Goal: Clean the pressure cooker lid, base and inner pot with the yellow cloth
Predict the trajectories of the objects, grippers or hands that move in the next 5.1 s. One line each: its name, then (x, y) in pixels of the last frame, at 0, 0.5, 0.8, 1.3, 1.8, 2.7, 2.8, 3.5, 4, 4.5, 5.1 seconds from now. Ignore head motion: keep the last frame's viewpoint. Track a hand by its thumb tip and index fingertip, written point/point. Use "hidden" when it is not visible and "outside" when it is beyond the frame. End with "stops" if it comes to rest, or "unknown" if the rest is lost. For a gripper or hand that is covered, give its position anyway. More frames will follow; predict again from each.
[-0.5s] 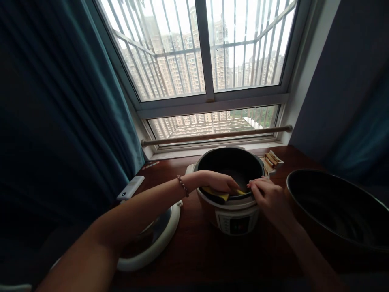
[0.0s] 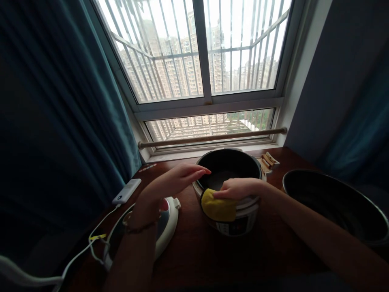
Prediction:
yellow cloth with black trim: (218, 207) (246, 160) (225, 147) (215, 176) (234, 177) (240, 172) (241, 157) (234, 190) (209, 182) (211, 187) (218, 165)
left hand: (210, 174)/(215, 176) (224, 201)/(230, 196) (222, 202)/(228, 195) (221, 202)/(228, 194) (222, 202)/(228, 195) (223, 201)/(230, 195) (223, 201)/(229, 196) (222, 201)/(225, 190) (233, 192)/(237, 182) (210, 182)/(208, 181) (215, 163)/(216, 167)
right hand: (212, 193)/(227, 203) (244, 166)/(243, 168) (218, 157)/(217, 157) (205, 188)/(205, 184) (231, 182)/(230, 182) (236, 182)/(237, 181) (242, 173)/(238, 171) (224, 183)/(225, 184) (226, 194)/(218, 191) (240, 198)/(237, 195) (241, 198)/(236, 196)

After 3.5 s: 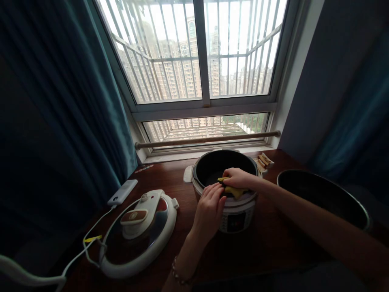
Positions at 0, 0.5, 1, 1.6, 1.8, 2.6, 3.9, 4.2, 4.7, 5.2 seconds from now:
yellow cloth with black trim: (232, 188) (210, 179) (210, 185) (217, 165) (212, 170) (238, 184) (241, 182) (217, 185) (219, 186) (211, 166)
left hand: (222, 197)/(225, 187) (233, 188)/(236, 180) (209, 181)/(207, 180) (214, 163)/(214, 167) (209, 170)/(210, 173) (230, 183)/(227, 186) (240, 209)/(236, 189) (229, 202)/(228, 180) (219, 187)/(218, 189) (206, 164)/(210, 162)
right hand: (223, 181)/(224, 182) (226, 191)/(218, 189) (238, 194)/(235, 192) (240, 195)/(235, 193) (240, 195)/(235, 193) (231, 188)/(231, 172) (246, 177)/(247, 183) (222, 193)/(219, 196) (243, 197)/(235, 192) (244, 199)/(236, 193)

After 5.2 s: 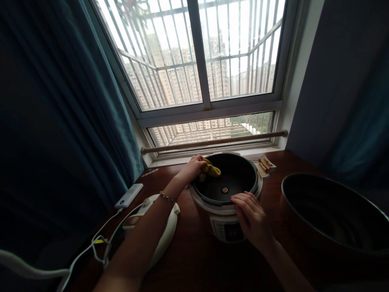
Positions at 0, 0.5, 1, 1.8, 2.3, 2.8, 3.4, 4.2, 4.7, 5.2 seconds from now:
yellow cloth with black trim: (209, 170) (232, 164) (210, 171) (216, 205) (230, 173) (238, 153) (249, 192) (238, 197) (239, 192) (240, 273)
left hand: (204, 169)/(208, 166) (229, 157)/(233, 159) (203, 168)/(204, 166) (210, 185)/(214, 190) (208, 202)/(217, 201) (207, 204)/(216, 201) (208, 205)/(216, 201) (225, 226)/(204, 212) (228, 227)/(207, 209) (226, 269)/(228, 259)
right hand: (239, 208)/(231, 202) (239, 208)/(230, 201) (239, 208)/(230, 202) (211, 195)/(218, 204) unknown

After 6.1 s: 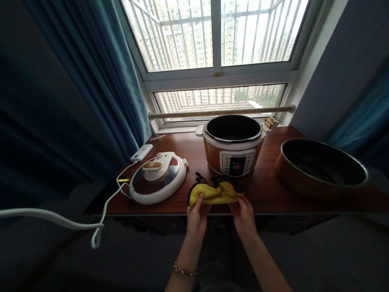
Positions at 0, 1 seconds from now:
left hand: (205, 195)/(202, 192) (195, 197)/(194, 198)
right hand: (235, 196)/(236, 194) (246, 198)/(245, 197)

